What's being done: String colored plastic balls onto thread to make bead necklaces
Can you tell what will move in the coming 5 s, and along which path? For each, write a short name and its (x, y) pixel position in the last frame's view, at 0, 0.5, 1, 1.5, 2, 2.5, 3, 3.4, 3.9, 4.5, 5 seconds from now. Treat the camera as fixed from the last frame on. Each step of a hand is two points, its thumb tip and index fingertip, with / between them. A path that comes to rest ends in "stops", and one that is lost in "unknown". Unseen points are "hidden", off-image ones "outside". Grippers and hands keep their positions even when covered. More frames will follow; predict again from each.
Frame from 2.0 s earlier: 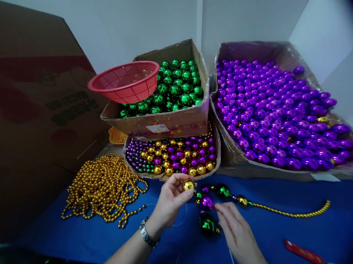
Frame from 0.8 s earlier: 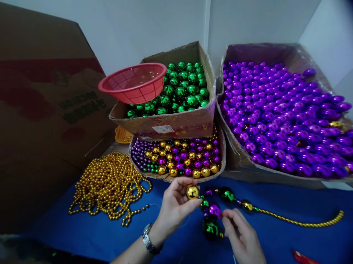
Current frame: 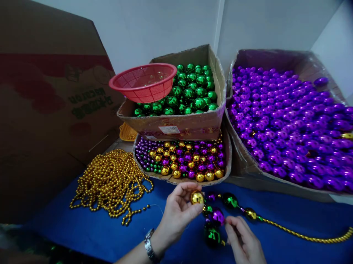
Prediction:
multicolored bead necklace with gold cord: (220, 198) (220, 198) (220, 198) (221, 198) (220, 199) (223, 198) (223, 198) (233, 202) (234, 199) (237, 199) (226, 199)
long threading needle: hidden hidden hidden hidden (192, 191) (191, 190) (194, 187) hidden hidden hidden outside
gold ball: (197, 198) (197, 197) (194, 195) (198, 196) (199, 201) (199, 198) (201, 196) (218, 201) (246, 233) (253, 234) (260, 235)
small purple bead: hidden hidden hidden hidden hidden (174, 168) (188, 182) (212, 195) hidden hidden (274, 237)
left hand: (202, 206)/(197, 187) (202, 204)/(196, 187) (199, 204)/(196, 186) (204, 206)/(199, 188) (153, 161)/(153, 162) (173, 167)/(176, 164) (189, 182)/(191, 180) (215, 199)/(215, 191) (249, 228)/(250, 230) (264, 249)/(264, 220) (212, 225)/(216, 229)
right hand: (226, 226)/(223, 225) (226, 226)/(223, 225) (227, 228)/(224, 229) (224, 223)/(219, 218) (225, 223)/(220, 218) (228, 223)/(224, 216) (232, 224)/(228, 216) (248, 224)/(244, 215) (261, 249)/(251, 229) (266, 234)/(252, 227) outside

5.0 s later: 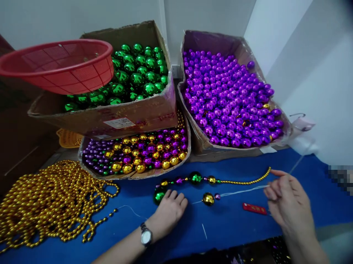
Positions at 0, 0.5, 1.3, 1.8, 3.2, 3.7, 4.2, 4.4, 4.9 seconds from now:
multicolored bead necklace with gold cord: (186, 180) (184, 179) (174, 178) stops
long threading needle: (297, 164) (298, 146) (218, 168) (206, 176) hidden hidden (186, 183) (182, 186) (176, 195)
gold ball: (208, 199) (188, 205) (159, 212) stops
small purple bead: (217, 197) (198, 202) (170, 211) stops
large green ball: hidden hidden hidden hidden hidden hidden (154, 168) (154, 174) (149, 174)
left hand: (180, 206)/(184, 208) (202, 211)/(204, 202) (159, 166)/(164, 166) (155, 158)/(160, 156) (142, 118)/(145, 114) (156, 94)/(152, 80) (152, 165)/(157, 156) (149, 169)/(157, 161) (143, 169)/(148, 162)
right hand: (283, 176)/(274, 173) (265, 181)/(253, 179) (217, 191)/(212, 185) (208, 199)/(204, 192) unknown

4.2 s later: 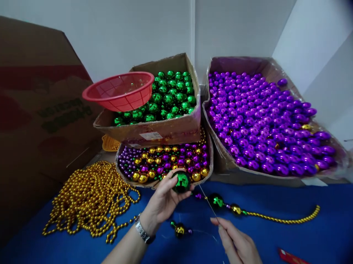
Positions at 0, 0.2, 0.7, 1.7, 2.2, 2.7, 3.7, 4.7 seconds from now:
long threading needle: (208, 202) (205, 205) (198, 214) (202, 217) (201, 219) (195, 231) (201, 225) (211, 229)
large green ball: (180, 181) (178, 187) (174, 186) (187, 200) (187, 201) (174, 212) (174, 214) (198, 216)
left hand: (178, 178)/(183, 170) (175, 181)/(181, 174) (170, 180)/(174, 173) (190, 201)/(187, 186) (189, 206)/(187, 188) (176, 215)/(174, 199) (183, 228)/(181, 202) (194, 226)/(197, 196)
right hand: (219, 231)/(211, 222) (221, 235)/(212, 225) (218, 244)/(209, 233) (214, 236)/(205, 226) (215, 238)/(206, 229) (220, 250)/(209, 245) (229, 235)/(217, 227) (218, 237)/(210, 237)

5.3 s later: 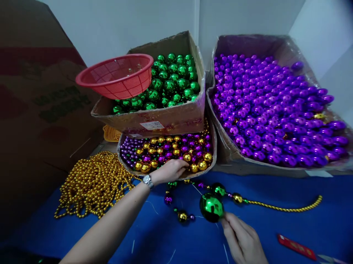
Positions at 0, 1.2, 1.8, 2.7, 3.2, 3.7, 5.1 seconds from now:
long threading needle: (197, 190) (197, 190) (197, 184) hidden hidden (197, 181) (199, 181)
small gold bead: hidden hidden (188, 171) (196, 190) (199, 193) (202, 189) (202, 186)
left hand: (185, 169)/(190, 169) (183, 170)/(187, 170) (187, 169)/(189, 166) (199, 194)/(197, 186) (202, 197)/(200, 189) (189, 181)/(193, 175) (175, 164)/(175, 167)
right hand: (225, 224)/(218, 223) (224, 223)/(220, 228) (223, 219)/(218, 224) (218, 217)/(215, 224) (216, 215)/(216, 225) (218, 215)/(215, 221) (220, 215)/(215, 217)

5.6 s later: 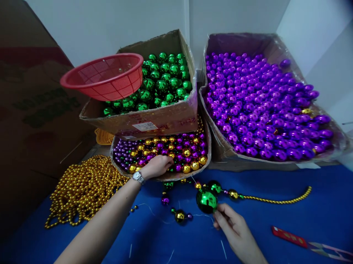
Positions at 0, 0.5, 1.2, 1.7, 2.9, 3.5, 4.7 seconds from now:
long threading needle: (194, 180) (193, 180) (192, 188) (196, 193) (195, 194) (196, 196) (192, 190)
large green ball: (207, 200) (206, 201) (203, 201) (206, 227) stops
small gold bead: (197, 186) (197, 186) (196, 193) hidden hidden hidden (211, 248)
purple ball: hidden hidden hidden hidden (180, 169) (181, 171) (201, 205)
left hand: (171, 164)/(173, 166) (179, 166)/(181, 164) (192, 184)/(192, 184) (186, 175)/(189, 175) (178, 166)/(178, 161) (181, 171)/(180, 165) (161, 171)/(166, 167)
right hand: (215, 212)/(212, 217) (215, 212)/(210, 215) (219, 207)/(213, 201) (210, 211)/(203, 211) (209, 217)/(201, 214) (208, 219)/(200, 214) (210, 218)/(203, 220)

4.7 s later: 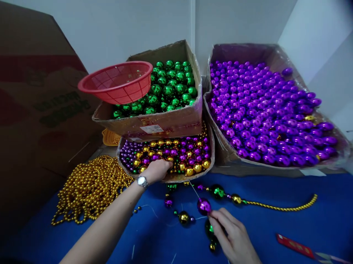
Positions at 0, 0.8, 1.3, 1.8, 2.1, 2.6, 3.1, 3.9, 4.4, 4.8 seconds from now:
long threading needle: (196, 192) (194, 193) (192, 193) (195, 187) (194, 188) (189, 190) (189, 190) (192, 188) (193, 187) (195, 186)
small green bead: hidden (180, 174) (182, 178) (199, 194) (199, 196) (194, 197) (193, 197) (197, 195) stops
purple ball: hidden hidden hidden (176, 161) (177, 161) (180, 174) (181, 176) (190, 185) (175, 168) (179, 171)
left hand: (165, 172)/(169, 169) (179, 173)/(181, 171) (182, 178)/(186, 174) (178, 167)/(179, 160) (179, 165)/(180, 159) (178, 168)/(182, 168) (179, 169)/(182, 169) (193, 185)/(191, 178) (179, 169)/(177, 163) (183, 175)/(184, 164)

